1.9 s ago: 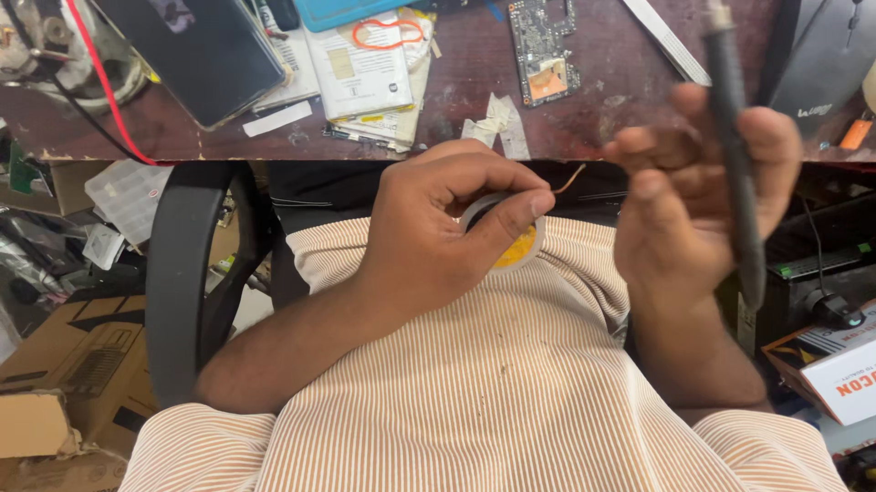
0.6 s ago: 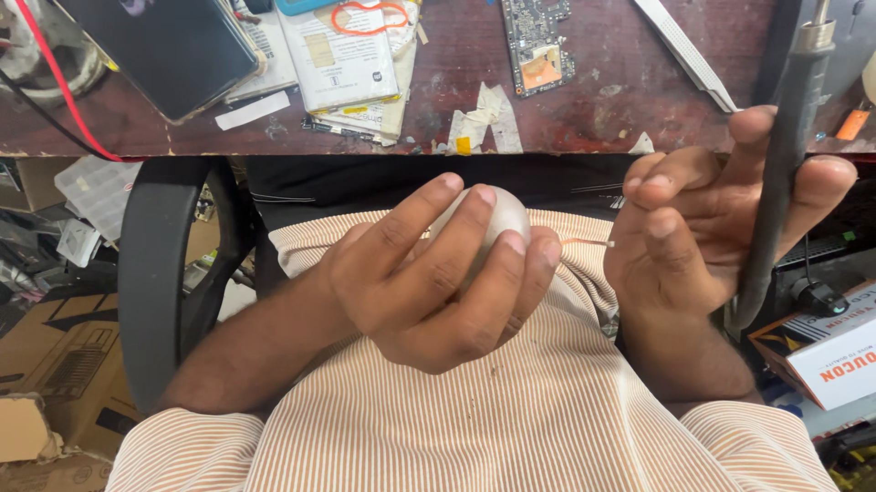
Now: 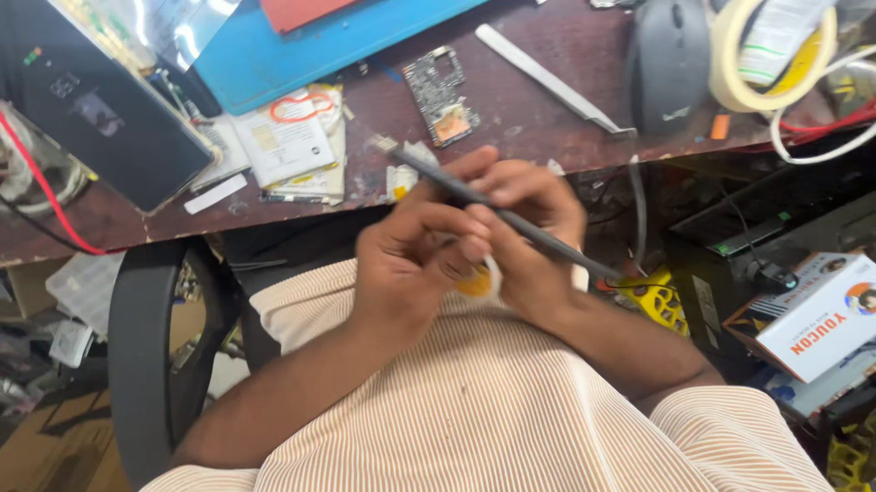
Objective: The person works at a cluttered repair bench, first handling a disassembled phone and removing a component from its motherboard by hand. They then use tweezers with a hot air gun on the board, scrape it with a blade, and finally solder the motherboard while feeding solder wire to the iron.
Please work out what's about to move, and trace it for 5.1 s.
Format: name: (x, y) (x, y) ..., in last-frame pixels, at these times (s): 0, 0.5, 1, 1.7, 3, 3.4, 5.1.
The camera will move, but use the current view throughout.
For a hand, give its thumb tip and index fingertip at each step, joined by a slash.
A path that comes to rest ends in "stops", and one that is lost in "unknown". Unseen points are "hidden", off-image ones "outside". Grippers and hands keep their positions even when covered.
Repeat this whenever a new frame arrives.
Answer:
black soldering iron: (490, 209) (377, 190) (384, 186) (379, 169) (447, 239) (451, 242) (449, 184)
round spool of copper desoldering wick: (474, 273) (396, 243) (422, 260) (418, 247) (445, 314) (444, 316) (458, 255)
blue-handled wire cutters: hidden hidden outside (663, 241) (555, 296) (553, 291) hidden
left hand: (473, 248)/(472, 230) (397, 202)/(394, 187) (447, 230)/(445, 215) (443, 214)/(442, 199) (495, 303)/(490, 287) (498, 304)/(494, 289) (497, 240)/(496, 227)

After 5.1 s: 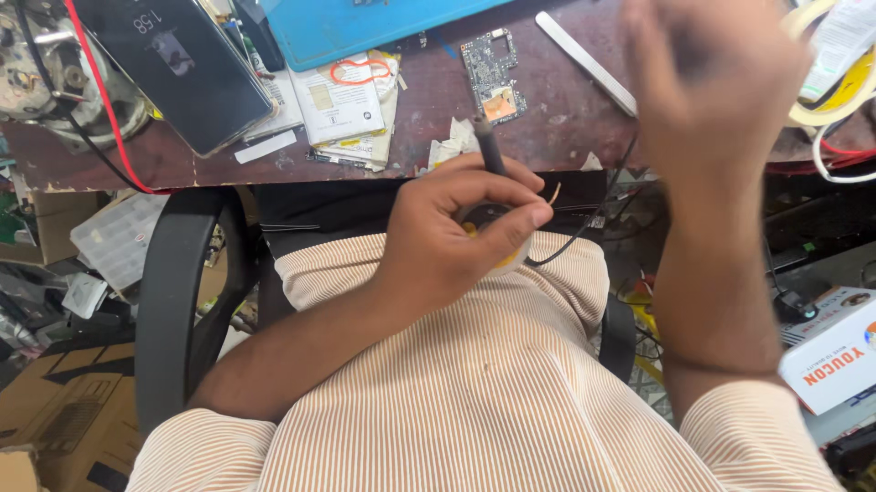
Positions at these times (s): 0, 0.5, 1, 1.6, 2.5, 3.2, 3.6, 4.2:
black soldering iron: (493, 161) (459, 177) (470, 164) (484, 174) (515, 219) (513, 220) (466, 184) (525, 206)
round spool of copper desoldering wick: (493, 232) (463, 234) (471, 225) (482, 234) hidden hidden (467, 230) (492, 210)
flux paste syringe: hidden hidden (811, 62) (743, 145) (636, 221) (667, 201) hidden hidden
left hand: (534, 220)/(533, 209) (504, 225)/(503, 214) (512, 215)/(510, 201) (529, 226)/(524, 212) (531, 235)/(512, 228) (533, 239)/(509, 233) (509, 221)/(507, 208) (498, 158)/(514, 149)
right hand: (653, 32)/(661, 29) outside (820, 70)/(804, 88) (841, 195)/(807, 211) (847, 281)/(807, 296) (852, 230)/(802, 249) outside (495, 277)/(486, 258)

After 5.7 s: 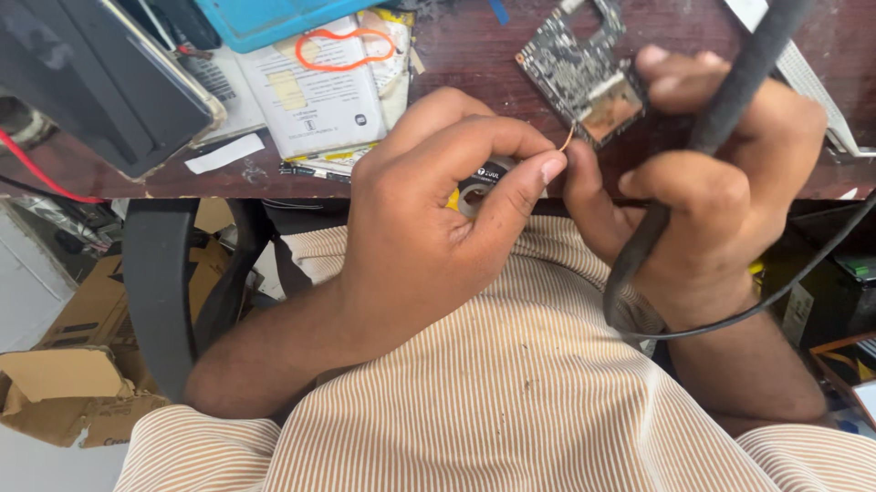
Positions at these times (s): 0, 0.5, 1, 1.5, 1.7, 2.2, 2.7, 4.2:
black soldering iron: (712, 130) (822, 235) (833, 206) (860, 268) (866, 238) (848, 218) (806, 196) (694, 239)
round spool of copper desoldering wick: (476, 194) (495, 193) (501, 210) (508, 226) (502, 197) (500, 213) (489, 199) (511, 160)
phone motherboard with copper shield: (583, 74) (602, 102) stops
left hand: (550, 163)/(543, 146) (578, 183)/(585, 169) (600, 221)/(603, 215) (592, 200)/(589, 183) (571, 178)/(568, 166) (559, 180)/(561, 165) (553, 146)/(570, 113) (575, 116)/(540, 110)
right hand: (567, 148)/(647, 161) (660, 207)/(773, 238) (618, 248)/(761, 253) (707, 238)/(784, 238) (806, 304)/(853, 254) (803, 315)/(825, 247) (725, 247)/(793, 210) (653, 235)/(713, 232)

